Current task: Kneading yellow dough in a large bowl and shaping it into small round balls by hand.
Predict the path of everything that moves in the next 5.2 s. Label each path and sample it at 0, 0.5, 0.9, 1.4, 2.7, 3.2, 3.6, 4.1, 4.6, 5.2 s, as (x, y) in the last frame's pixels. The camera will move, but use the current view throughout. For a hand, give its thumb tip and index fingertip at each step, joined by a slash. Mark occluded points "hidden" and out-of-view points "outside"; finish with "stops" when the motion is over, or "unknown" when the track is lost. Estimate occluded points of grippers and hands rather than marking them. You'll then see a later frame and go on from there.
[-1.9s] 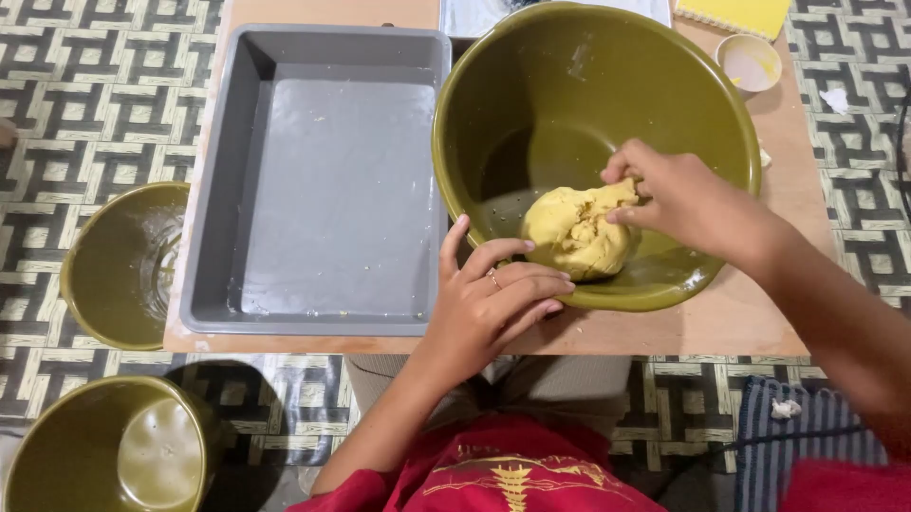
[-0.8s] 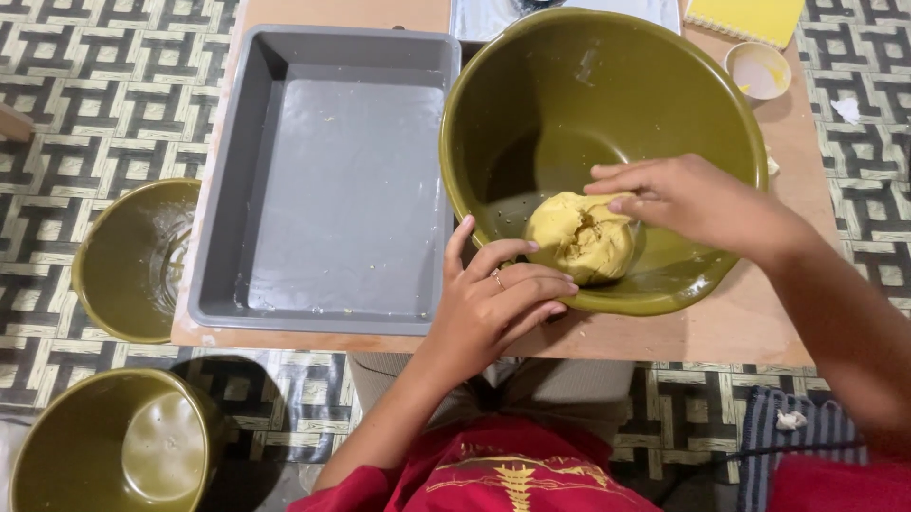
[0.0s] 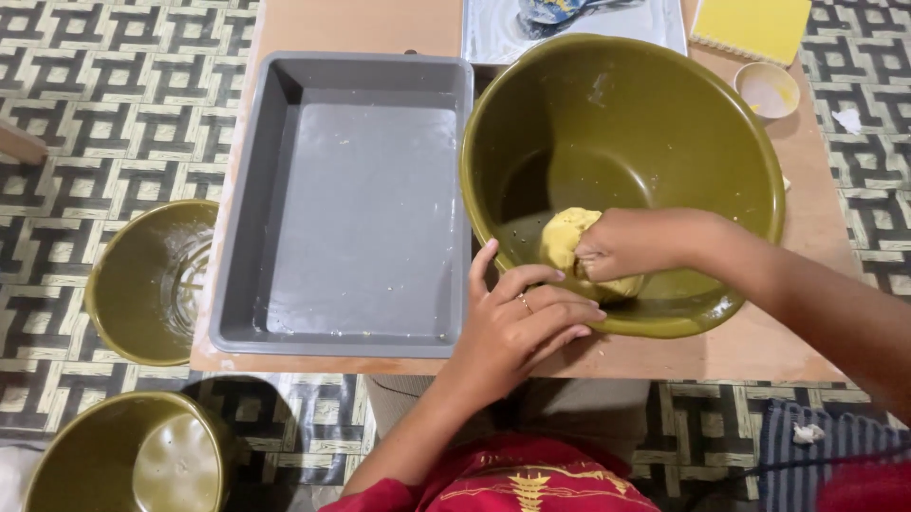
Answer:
yellow dough mass: (584, 252) (586, 250) (581, 241) (585, 251) (568, 238) (567, 236) (571, 245) (567, 232) (566, 236) (559, 227)
large olive-green mixing bowl: (623, 183) (627, 185) (623, 182) (627, 194) (609, 179) (610, 182) (609, 186) (609, 178) (612, 187) (605, 178)
right hand: (599, 270)/(619, 267) (582, 230)/(606, 233) (545, 270)/(562, 273) (552, 260)/(574, 246) (539, 215)/(587, 228) (547, 175)/(576, 186) (550, 223)/(540, 210) (599, 212)/(595, 211) (579, 225)/(564, 214) (563, 238)/(553, 248)

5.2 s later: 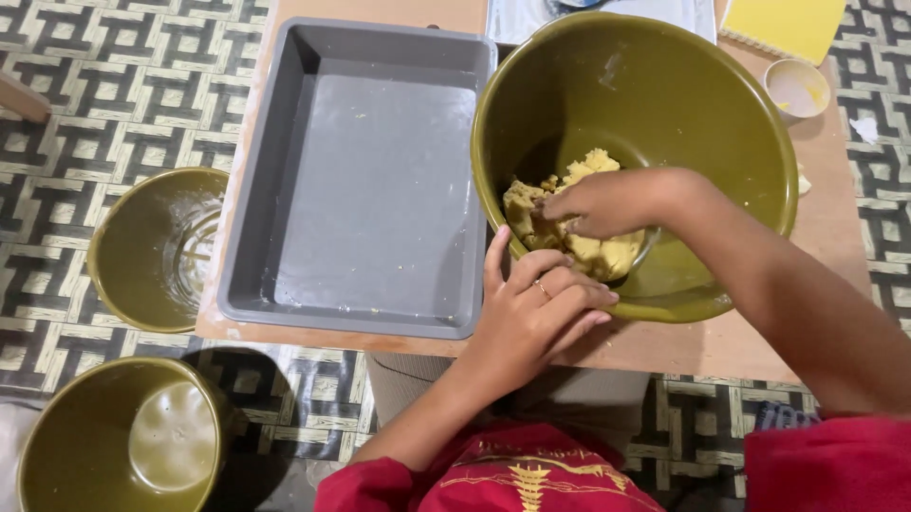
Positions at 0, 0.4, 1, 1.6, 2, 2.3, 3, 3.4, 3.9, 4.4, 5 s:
right hand: (578, 228)/(567, 237) (568, 217)/(579, 245) (626, 280)/(592, 230) (598, 261)/(581, 237) (587, 191)/(587, 148) (600, 212)/(593, 168) (628, 195)/(591, 183) (628, 206)/(629, 197) (616, 180)/(615, 178) (618, 154)/(612, 148) (634, 124)/(637, 101)

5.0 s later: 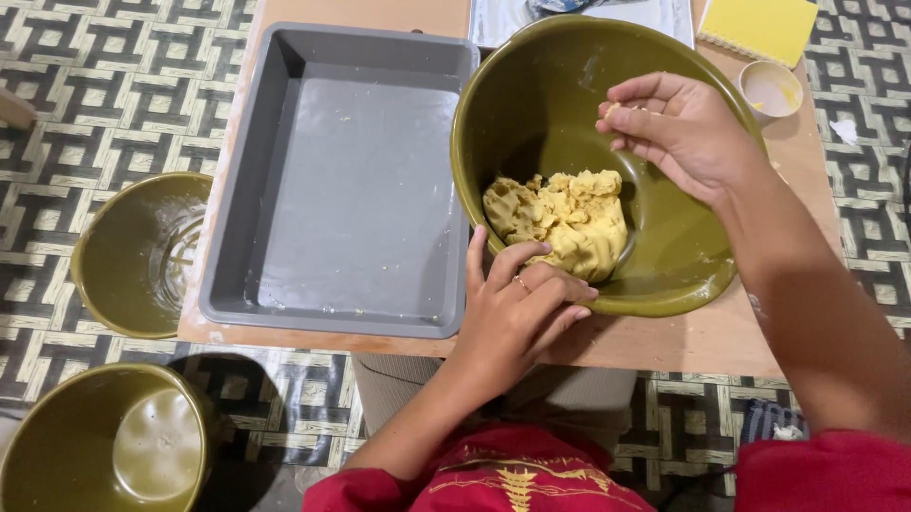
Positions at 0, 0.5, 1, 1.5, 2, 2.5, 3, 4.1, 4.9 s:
yellow dough mass: (559, 222) (559, 222) (559, 222) (559, 222) (559, 222) (557, 222) (557, 223) (553, 227) (564, 240)
right hand: (610, 122)/(612, 100) (611, 116)/(607, 97) (605, 123)/(607, 99) (608, 123)/(607, 116) (624, 114)/(591, 106) (570, 213)/(579, 169) (593, 210)/(578, 180) (582, 265)/(504, 164) (539, 216)/(516, 204)

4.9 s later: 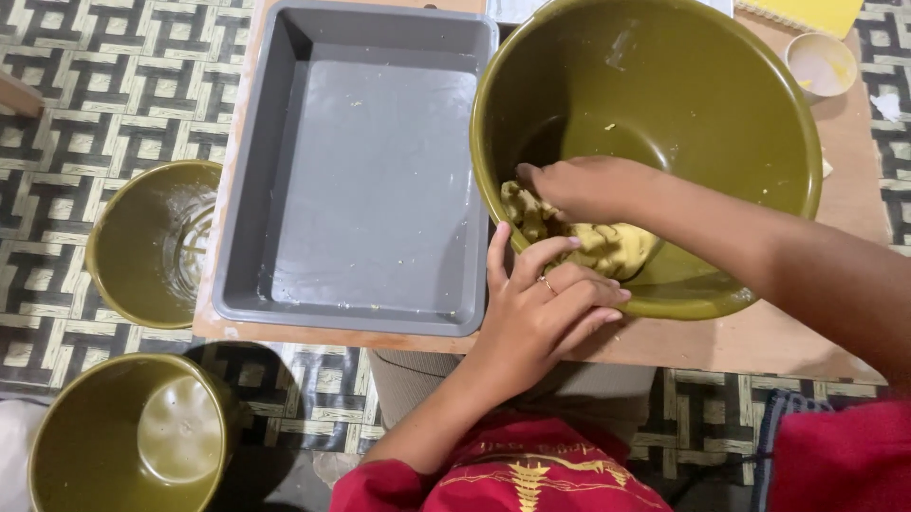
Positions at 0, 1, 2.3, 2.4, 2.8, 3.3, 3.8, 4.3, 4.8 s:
yellow dough mass: (587, 230) (598, 232) (618, 229) (619, 228) (624, 230) (634, 212) (617, 189) (617, 201) (622, 210)
large olive-green mixing bowl: (646, 152) (650, 150) (646, 149) (648, 149) (652, 156) (651, 145) (648, 132) (656, 144) (652, 144)
left hand: (614, 307)/(617, 297) (618, 308)/(622, 297) (619, 307)/(617, 294) (617, 306)/(619, 297) (619, 312)/(618, 300) (614, 301)/(612, 290) (616, 285)/(616, 276) (614, 296)/(609, 286) (615, 297)/(612, 284)
right hand: (559, 204)/(535, 192) (503, 195)/(501, 191) (642, 242)/(604, 203) (624, 244)/(606, 211) (631, 239)/(624, 221) (646, 183)/(659, 136) (636, 243)/(612, 187) (631, 238)/(596, 235) (591, 132)/(617, 97)

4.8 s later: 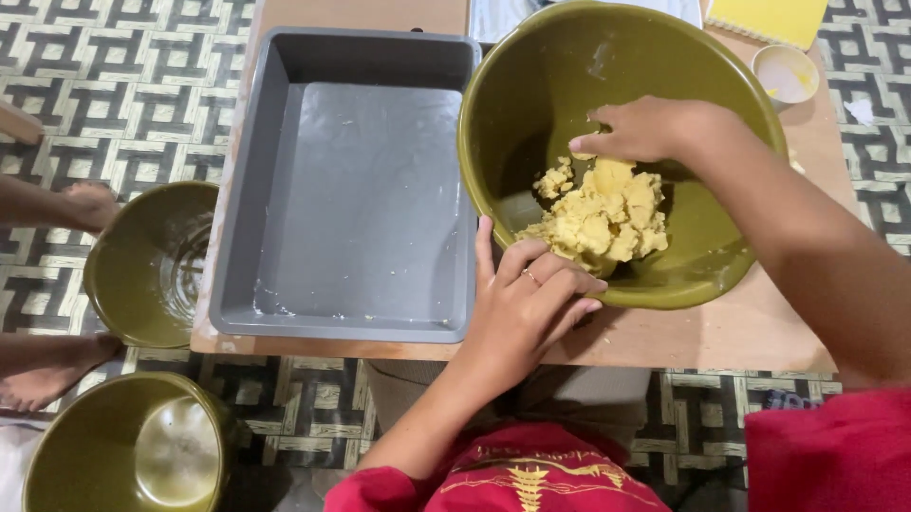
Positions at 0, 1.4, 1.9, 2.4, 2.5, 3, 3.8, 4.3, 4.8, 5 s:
small yellow dough ball: hidden hidden hidden hidden hidden hidden hidden (664, 164) (686, 160) (683, 161)
right hand: (570, 144)/(594, 111) (616, 181)/(585, 146) (648, 190)/(628, 162) (640, 214)/(639, 190) (633, 212)/(642, 186) (647, 223)/(629, 198) (614, 193)/(604, 180) (633, 180)/(632, 164) (670, 130)/(666, 142) (670, 126)/(657, 154)

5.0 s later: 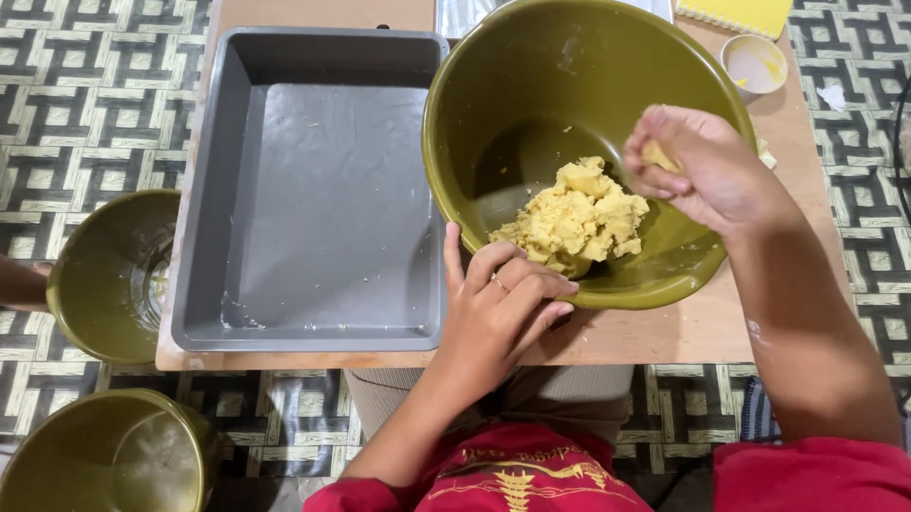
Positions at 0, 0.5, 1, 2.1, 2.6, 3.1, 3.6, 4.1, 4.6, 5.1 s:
small yellow dough ball: (658, 155) (625, 130) (678, 139) (629, 192) (638, 185) (647, 144) (668, 143) (642, 109) (706, 135) (663, 113)
right hand: (644, 120)/(632, 149) (621, 145)/(612, 95) (676, 87)/(652, 130) (626, 220)/(609, 190) (623, 198)/(616, 191) (644, 150)/(618, 141) (647, 108)/(654, 145) (663, 101)/(618, 87) (717, 59)/(711, 130) (685, 83)/(644, 81)

